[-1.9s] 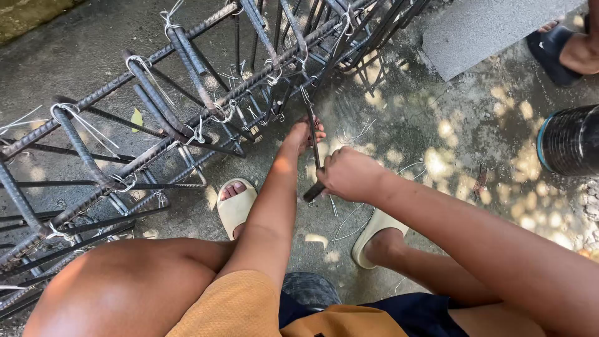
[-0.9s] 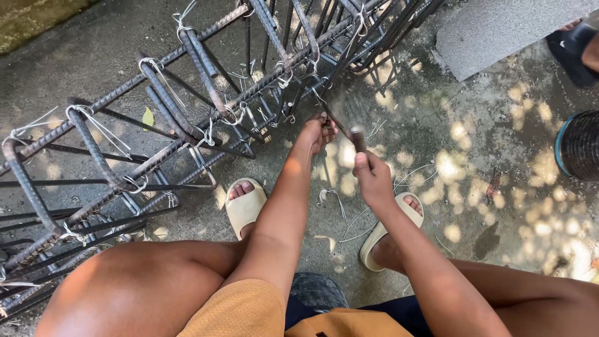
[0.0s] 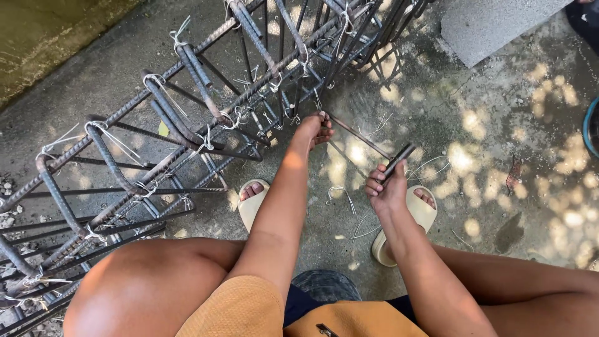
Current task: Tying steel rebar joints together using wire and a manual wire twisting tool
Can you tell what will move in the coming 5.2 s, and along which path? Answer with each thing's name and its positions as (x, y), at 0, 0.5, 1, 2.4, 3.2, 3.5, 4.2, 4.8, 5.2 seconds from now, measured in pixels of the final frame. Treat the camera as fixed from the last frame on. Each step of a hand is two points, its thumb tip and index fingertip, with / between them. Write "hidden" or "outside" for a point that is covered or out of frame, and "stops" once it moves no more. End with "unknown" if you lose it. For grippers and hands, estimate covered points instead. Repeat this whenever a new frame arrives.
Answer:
T-handle metal wire twisting tool: (369, 144) (355, 155) (351, 152) (317, 163) (341, 156) (348, 158) (351, 151) (354, 150) (336, 157)
left hand: (322, 114)/(327, 118) (322, 113)/(326, 113) (325, 108)/(326, 111) (321, 107)/(315, 108) (327, 109)/(341, 116) (325, 110)/(333, 121) (326, 117)/(337, 119) (334, 120)/(339, 126) (329, 125)/(331, 131)
right hand: (409, 160)/(385, 167) (382, 175)/(368, 176) (377, 171)/(376, 179) (312, 187)/(312, 181) (370, 168)/(348, 175) (377, 183)/(398, 166) (366, 156)/(362, 164) (380, 155)/(369, 162) (347, 167)/(342, 174)

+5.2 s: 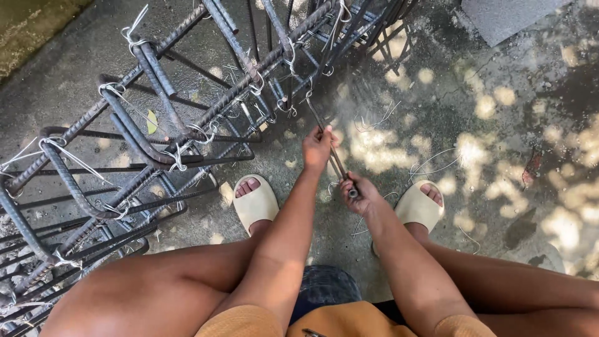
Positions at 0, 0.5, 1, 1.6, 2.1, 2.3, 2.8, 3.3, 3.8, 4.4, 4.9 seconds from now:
T-handle metal wire twisting tool: (337, 161) (335, 166) (347, 159) (366, 85) (345, 162) (359, 146) (340, 166) (325, 121) (315, 124) (343, 123) (354, 150)
left hand: (330, 128)/(331, 133) (308, 107)/(321, 113) (319, 107)/(337, 120) (323, 98)/(337, 98) (325, 118)/(336, 126) (317, 114)/(332, 117) (307, 138)/(325, 138) (307, 154)/(318, 156) (310, 160)/(320, 163) (312, 167)/(301, 161) (373, 60)/(363, 53)
right hand: (349, 171)/(343, 179) (345, 197)/(344, 175) (355, 169)/(354, 171) (386, 41)/(383, 65) (341, 185)/(345, 175) (385, 154)/(377, 153) (347, 215)/(335, 201) (329, 157)/(326, 153) (316, 152)/(314, 150) (359, 168)/(356, 157) (357, 179)/(360, 167)

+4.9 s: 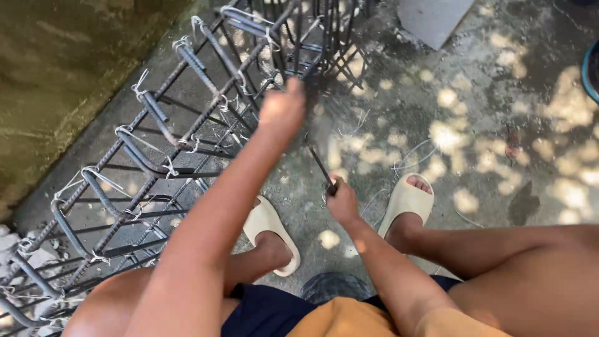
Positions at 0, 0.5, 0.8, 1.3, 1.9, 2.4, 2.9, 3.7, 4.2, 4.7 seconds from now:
T-handle metal wire twisting tool: (321, 167) (315, 165) (336, 156) (304, 157) (309, 171) (307, 151) (348, 136) (373, 105) (399, 109) (435, 116)
left hand: (297, 91)/(292, 88) (274, 113)/(282, 93) (272, 114)/(280, 95) (284, 131)/(287, 122) (293, 225)/(288, 223) (286, 283)/(266, 277) (262, 288)/(260, 280) (274, 255)/(273, 254) (340, 223)/(343, 206) (323, 220)/(323, 219)
right hand: (328, 191)/(330, 181) (295, 166)/(296, 168) (313, 159)/(317, 159) (293, 166)/(296, 157) (293, 165)/(296, 170) (313, 157)/(318, 163) (359, 137)/(368, 126) (381, 110)/(388, 103) unknown

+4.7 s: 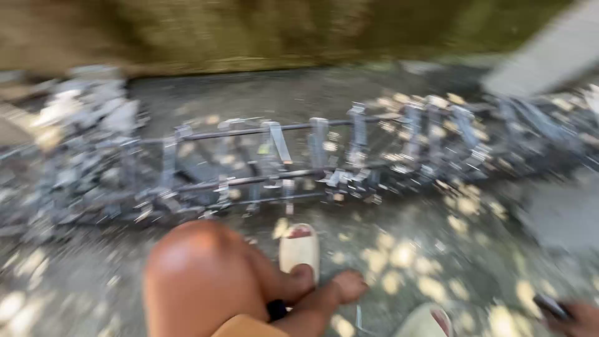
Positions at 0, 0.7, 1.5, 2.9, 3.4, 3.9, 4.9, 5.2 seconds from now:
T-handle metal wire twisting tool: (552, 309) outside outside (589, 309) (543, 290) (578, 335) (526, 328) (520, 322)
looped piece of tie wire: (388, 322) (388, 322) (398, 324) (518, 305) (499, 305) (518, 314) (490, 303) (488, 300)
left hand: (361, 292)/(360, 290) (391, 283)/(390, 280) (387, 324)/(387, 321) (531, 323)/(538, 320) (529, 286)/(548, 321) outside/(523, 325) (501, 332)/(518, 321) (505, 324)/(521, 318)
right hand: (556, 311)/(569, 315) outside outside outside (566, 321)/(567, 307) outside outside outside

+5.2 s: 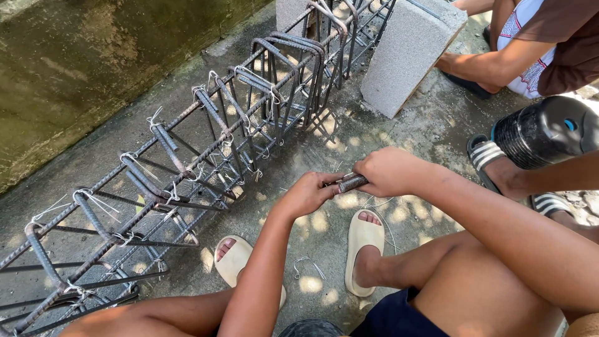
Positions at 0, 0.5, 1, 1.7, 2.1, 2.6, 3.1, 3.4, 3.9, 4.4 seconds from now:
T-handle metal wire twisting tool: (347, 183) (352, 179) (347, 167) (345, 155) (344, 158) (363, 142) (331, 116) (325, 98) (322, 105) (318, 103)
looped piece of tie wire: (338, 184) (340, 175) (339, 175) (336, 163) (338, 136) (250, 45) (195, 60) (181, 71) (175, 68) (202, 77)
left hand: (339, 192)/(347, 180) (339, 185)/(342, 191) (335, 177)/(340, 186) (332, 165)/(338, 176) (331, 136)/(339, 144) (251, 52)/(251, 45) (261, 52)/(232, 46) (253, 66)/(225, 63) (250, 60)/(229, 70) (212, 96)/(196, 90)
right hand: (362, 191)/(372, 178) (363, 183)/(374, 176) (364, 177)/(369, 164) (362, 163)/(366, 153) (355, 163)/(364, 159) (376, 141)/(382, 142) (350, 119)/(344, 119) (342, 106)/(338, 107) (353, 109)/(345, 104) (348, 113)/(340, 102)

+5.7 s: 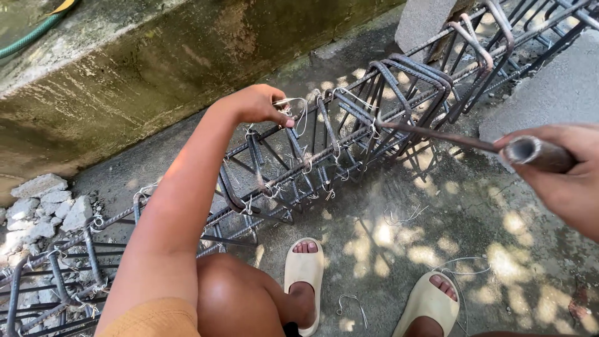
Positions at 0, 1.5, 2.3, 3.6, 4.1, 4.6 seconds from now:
T-handle metal wire twisting tool: (473, 143) (417, 149) (407, 129) (479, 127) (505, 163) (444, 178)
looped piece of tie wire: (295, 110) (328, 118) (351, 91) (348, 47) (396, 95) (393, 91)
left hand: (292, 127)/(282, 117) (322, 135)/(319, 107) (330, 92)/(328, 94) (335, 61)/(333, 65) (379, 97)/(376, 81) (381, 108)/(369, 78)
right hand: (508, 161)/(505, 146) (445, 159)/(440, 161) (434, 149)/(430, 138) (514, 127)/(511, 126) (543, 163)/(546, 169) (458, 187)/(453, 185)

